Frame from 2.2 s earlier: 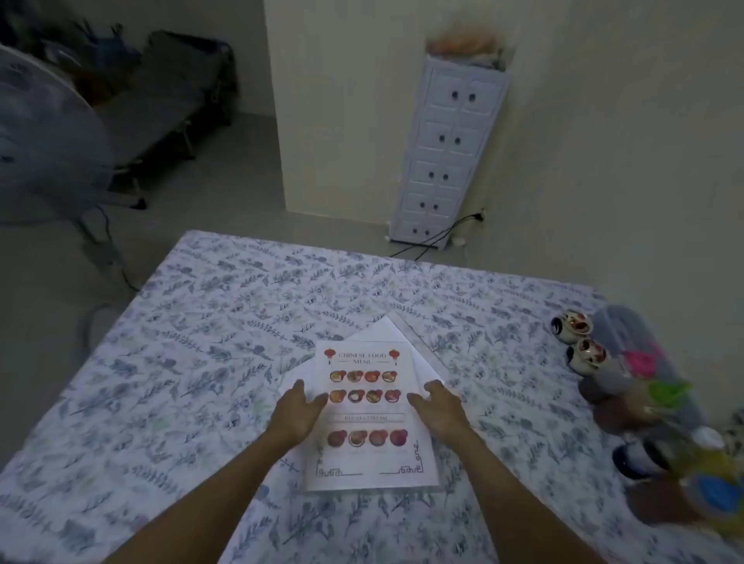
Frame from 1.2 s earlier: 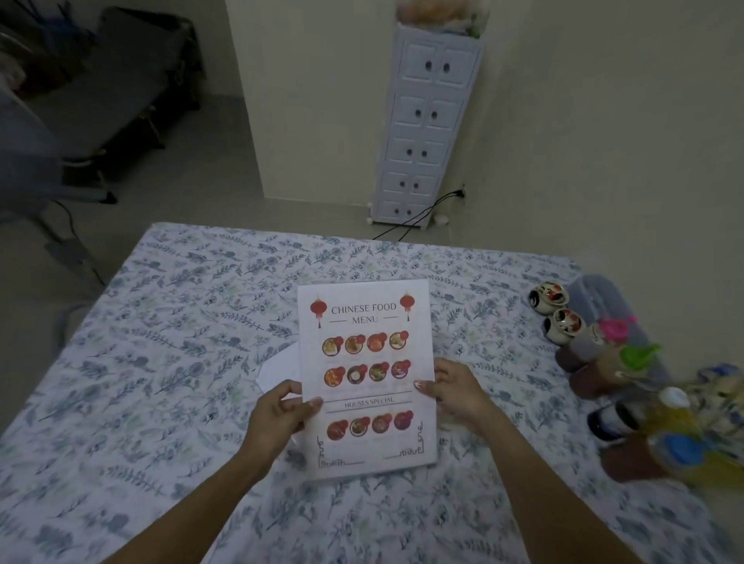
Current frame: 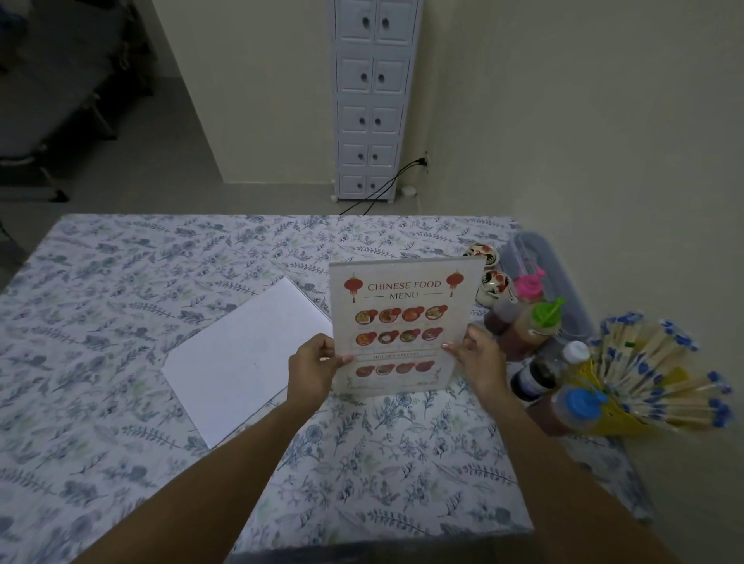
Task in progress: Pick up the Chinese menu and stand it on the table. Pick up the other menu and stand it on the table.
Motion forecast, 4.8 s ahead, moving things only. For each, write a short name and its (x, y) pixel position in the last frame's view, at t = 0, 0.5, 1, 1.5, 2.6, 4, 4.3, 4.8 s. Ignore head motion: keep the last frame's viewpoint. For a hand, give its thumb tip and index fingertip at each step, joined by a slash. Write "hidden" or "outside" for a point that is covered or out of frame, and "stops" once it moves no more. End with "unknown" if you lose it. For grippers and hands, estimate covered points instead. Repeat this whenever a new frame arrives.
Thai food menu stand: (246, 361) (246, 361) (246, 361) (246, 361) (289, 356) (214, 335) (201, 334) (170, 338)
left hand: (349, 355)/(338, 358) (330, 364)/(318, 325) (250, 369)/(250, 325) (209, 348)/(205, 314) (154, 317)/(167, 326) (95, 345)/(101, 349) (97, 343)/(106, 347) (130, 390)/(105, 354)
right hand: (444, 346)/(446, 336) (436, 367)/(470, 345) (328, 408)/(369, 385) (234, 393)/(279, 380) (250, 357)/(263, 341) (231, 330)/(244, 338) (232, 329)/(246, 344) (227, 382)/(262, 345)

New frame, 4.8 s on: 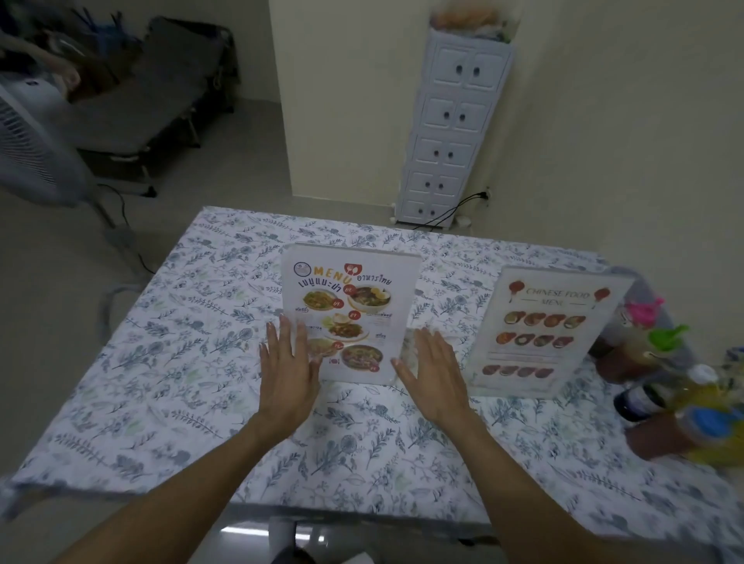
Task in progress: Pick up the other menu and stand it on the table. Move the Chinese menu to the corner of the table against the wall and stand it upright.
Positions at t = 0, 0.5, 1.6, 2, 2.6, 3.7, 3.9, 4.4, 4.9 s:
Chinese food menu stand: (538, 335) (538, 335) (530, 332) (544, 270) (586, 197) (576, 221) stops
left hand: (316, 353)/(295, 320) (428, 377)/(418, 340) (492, 337)/(487, 329) (504, 270)/(501, 268) (554, 198)/(551, 195) (552, 223)/(552, 220) (552, 223)/(546, 223) (554, 241)/(528, 224) (557, 260)/(529, 229)
right hand: (397, 357)/(417, 331) (491, 387)/(517, 358) (569, 344)/(570, 343) (584, 282)/(585, 285) (620, 204)/(622, 211) (607, 228)/(606, 231) (609, 228)/(612, 233) (605, 246)/(623, 233) (606, 261)/(630, 243)

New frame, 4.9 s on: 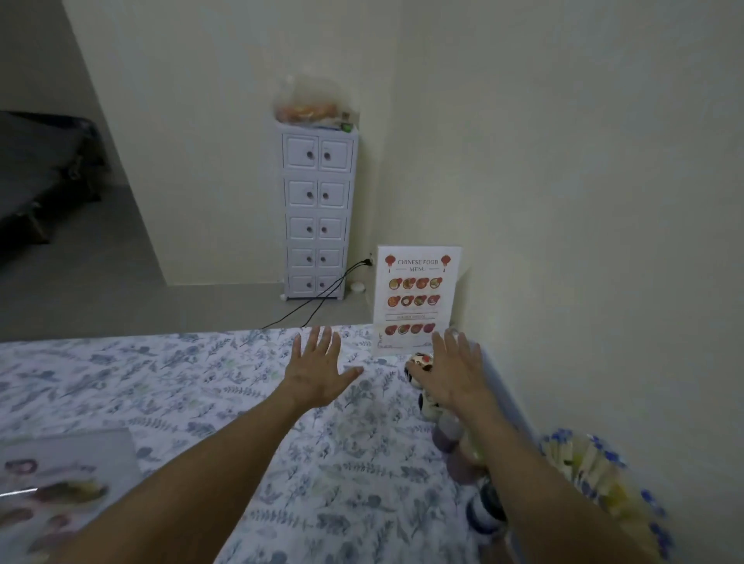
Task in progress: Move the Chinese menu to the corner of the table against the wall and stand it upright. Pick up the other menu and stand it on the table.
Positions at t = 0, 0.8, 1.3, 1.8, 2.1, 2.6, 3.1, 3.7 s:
Thai food menu stand: (58, 506) (58, 506) (61, 517) (16, 450) outside outside outside outside
left hand: (357, 368)/(332, 331) outside outside outside outside outside outside outside
right hand: (406, 361)/(434, 332) outside/(184, 515) (105, 525)/(157, 489) (67, 443)/(95, 434) outside/(7, 351) outside/(0, 312) outside/(11, 310) outside/(16, 316)

